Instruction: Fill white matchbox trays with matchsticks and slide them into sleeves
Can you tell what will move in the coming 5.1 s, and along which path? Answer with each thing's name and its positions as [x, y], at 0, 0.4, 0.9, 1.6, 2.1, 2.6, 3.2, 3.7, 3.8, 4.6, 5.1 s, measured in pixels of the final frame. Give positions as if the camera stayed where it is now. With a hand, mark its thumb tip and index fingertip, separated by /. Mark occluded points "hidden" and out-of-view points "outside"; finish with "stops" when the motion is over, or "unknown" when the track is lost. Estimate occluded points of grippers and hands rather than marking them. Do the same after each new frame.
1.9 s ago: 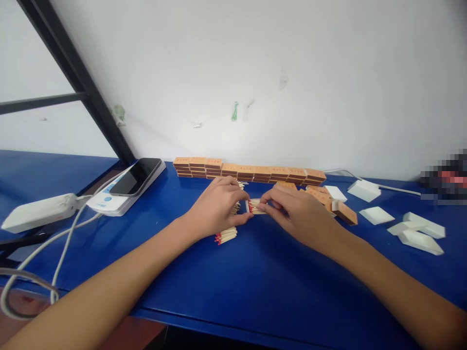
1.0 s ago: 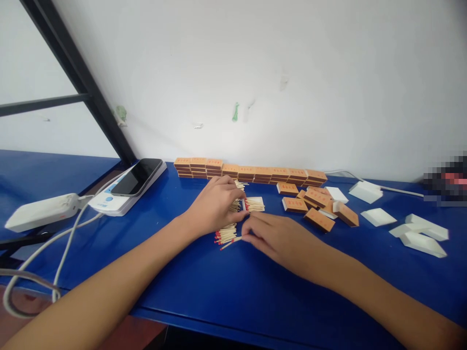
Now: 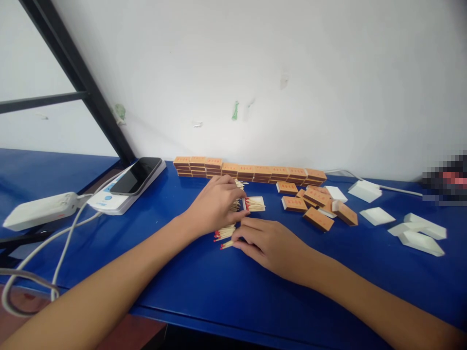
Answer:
white matchbox tray: [255, 204] [254, 205] [254, 204] [253, 205] [253, 203] [254, 204] [254, 205] [252, 205] [255, 206] [259, 220] [258, 221]
small bunch of red-tipped matchsticks: [228, 245] [229, 247] [230, 249] [253, 209] hidden hidden hidden hidden hidden hidden hidden
small bunch of red-tipped matchsticks: hidden hidden hidden [230, 243] [230, 243] [232, 247] [233, 249] [251, 216] [256, 204] hidden hidden
left hand: [249, 212]/[245, 201] [248, 213]/[245, 201] [248, 213]/[245, 201] [248, 214]/[245, 200] [248, 214]/[246, 200] [247, 213]/[245, 200] [248, 213]/[245, 201] [248, 214]/[246, 201] [249, 215]/[247, 203] [254, 230]/[252, 216] [254, 231]/[250, 218]
right hand: [237, 242]/[236, 247] [238, 243]/[240, 245] [238, 245]/[241, 248] [262, 209]/[264, 213] [252, 220]/[251, 224] [245, 241]/[246, 247] [242, 247]/[243, 249] [260, 214]/[262, 220] [266, 205]/[267, 209] [271, 218]/[275, 222] [271, 219]/[274, 225]

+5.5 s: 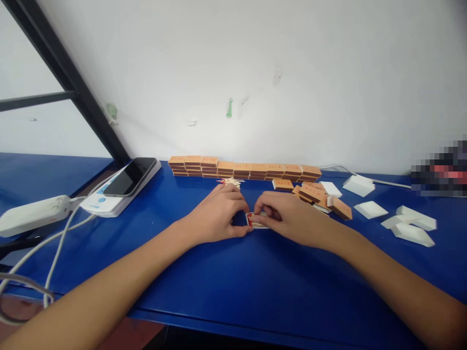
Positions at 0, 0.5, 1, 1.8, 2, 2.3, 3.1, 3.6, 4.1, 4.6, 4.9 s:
white matchbox tray: [256, 221] [258, 222] [259, 221] [256, 220] [248, 204] [250, 202] [247, 200] [249, 203] [247, 199] stops
red-tipped matchstick: hidden hidden hidden hidden hidden [222, 242] [236, 226] [249, 203] hidden hidden hidden
left hand: [252, 230]/[248, 218] [253, 231]/[248, 218] [253, 231]/[249, 218] [251, 227]/[247, 216] [244, 215]/[242, 206] [239, 210]/[240, 201] [243, 211]/[239, 200] [246, 212]/[242, 200] [243, 206]/[237, 197] stops
right hand: [256, 215]/[262, 219] [258, 217]/[264, 221] [263, 217]/[266, 221] [261, 213]/[263, 218] [244, 226]/[242, 229] [234, 238]/[229, 240] [244, 221]/[247, 226] [254, 204]/[253, 208] [231, 236]/[230, 240] [230, 243]/[231, 248] [240, 237]/[242, 242]

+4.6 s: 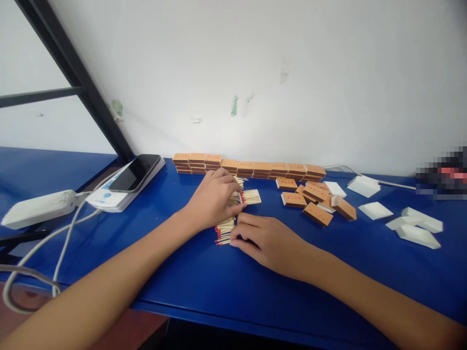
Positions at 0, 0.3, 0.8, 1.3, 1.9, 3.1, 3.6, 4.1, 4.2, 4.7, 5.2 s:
small bunch of red-tipped matchsticks: [225, 242] [232, 241] [252, 204] hidden hidden hidden hidden hidden hidden hidden hidden
small bunch of red-tipped matchsticks: hidden hidden [225, 238] [225, 238] [225, 238] [226, 241] [246, 211] [252, 200] hidden hidden hidden
small bunch of red-tipped matchsticks: hidden hidden hidden hidden hidden hidden hidden hidden hidden [226, 234] [242, 219]
right hand: [233, 240]/[234, 245] [243, 234]/[245, 239] [261, 204]/[263, 208] [256, 208]/[246, 208] [248, 229]/[242, 231] [236, 238]/[236, 241] [255, 210]/[256, 214] [258, 203]/[257, 206] [249, 215]/[248, 219] [235, 235]/[232, 237] [251, 216]/[252, 220]

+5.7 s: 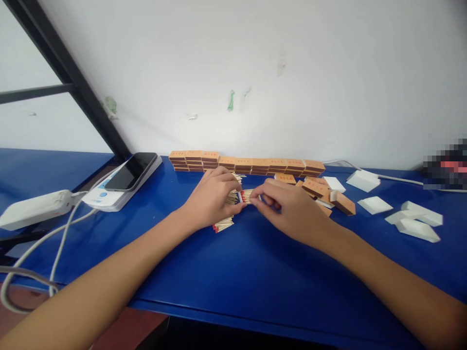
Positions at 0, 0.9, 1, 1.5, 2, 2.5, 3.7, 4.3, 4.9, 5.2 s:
white matchbox tray: [248, 196] [249, 196] [249, 196] [248, 197] [253, 202] [250, 197] [249, 197] [253, 203] stops
small bunch of red-tipped matchsticks: hidden [229, 238] [229, 239] [230, 243] [253, 200] hidden hidden hidden hidden hidden
small bunch of red-tipped matchsticks: hidden hidden hidden hidden [228, 233] [228, 233] [242, 215] [253, 201] hidden hidden
right hand: [253, 201]/[252, 205] [242, 235]/[243, 240] [240, 238]/[240, 239] [241, 236]/[243, 243] [261, 196]/[262, 199] [243, 227]/[242, 230] [254, 212]/[255, 216] [261, 199]/[261, 201] [261, 203]/[265, 207] [261, 202]/[260, 204]

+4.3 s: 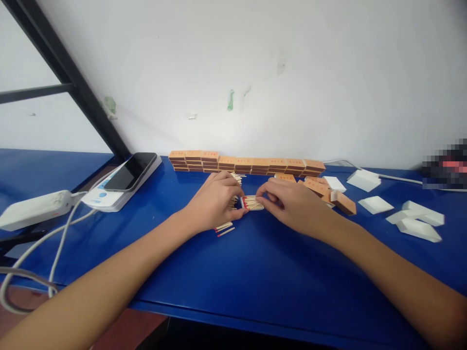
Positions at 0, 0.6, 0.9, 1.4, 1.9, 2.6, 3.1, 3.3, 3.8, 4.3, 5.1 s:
white matchbox tray: [253, 203] [254, 206] [255, 206] [254, 208] [255, 208] [254, 207] [254, 207] [255, 206] [253, 197] [253, 196] [249, 194]
orange matchbox sleeve: [316, 187] [316, 187] [316, 187] [316, 187] [316, 187] [316, 187] [316, 187] [317, 186] [291, 189] [275, 195] [269, 193]
left hand: [248, 212]/[244, 200] [247, 214]/[244, 203] [247, 214]/[245, 202] [248, 214]/[245, 204] [248, 214]/[246, 202] [248, 214]/[246, 202] [249, 216]/[247, 202] [251, 217]/[249, 200] [248, 206]/[245, 194] [247, 207]/[245, 193] [254, 199]/[250, 192]
right hand: [261, 199]/[261, 201] [261, 203]/[265, 207] [261, 202]/[260, 204] [259, 203]/[252, 207] [259, 202]/[252, 205] [259, 202]/[250, 206] [266, 192]/[261, 197] [296, 179]/[306, 177] [288, 198]/[287, 188] [274, 204]/[270, 194] [269, 203]/[265, 191]

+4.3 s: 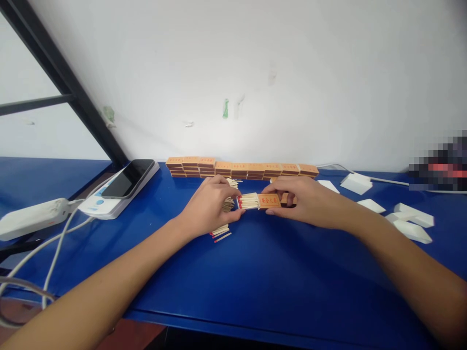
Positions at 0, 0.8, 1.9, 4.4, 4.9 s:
white matchbox tray: [249, 201] [245, 200] [243, 193] hidden hidden
orange matchbox sleeve: [269, 200] [264, 199] [262, 194] hidden hidden
left hand: [243, 212]/[241, 199] [249, 205]/[246, 198] [244, 190]/[242, 189] unknown
right hand: [269, 210]/[265, 200] [264, 208]/[260, 197] [261, 202]/[258, 190] [324, 153]/[325, 158] [322, 184]/[326, 183]

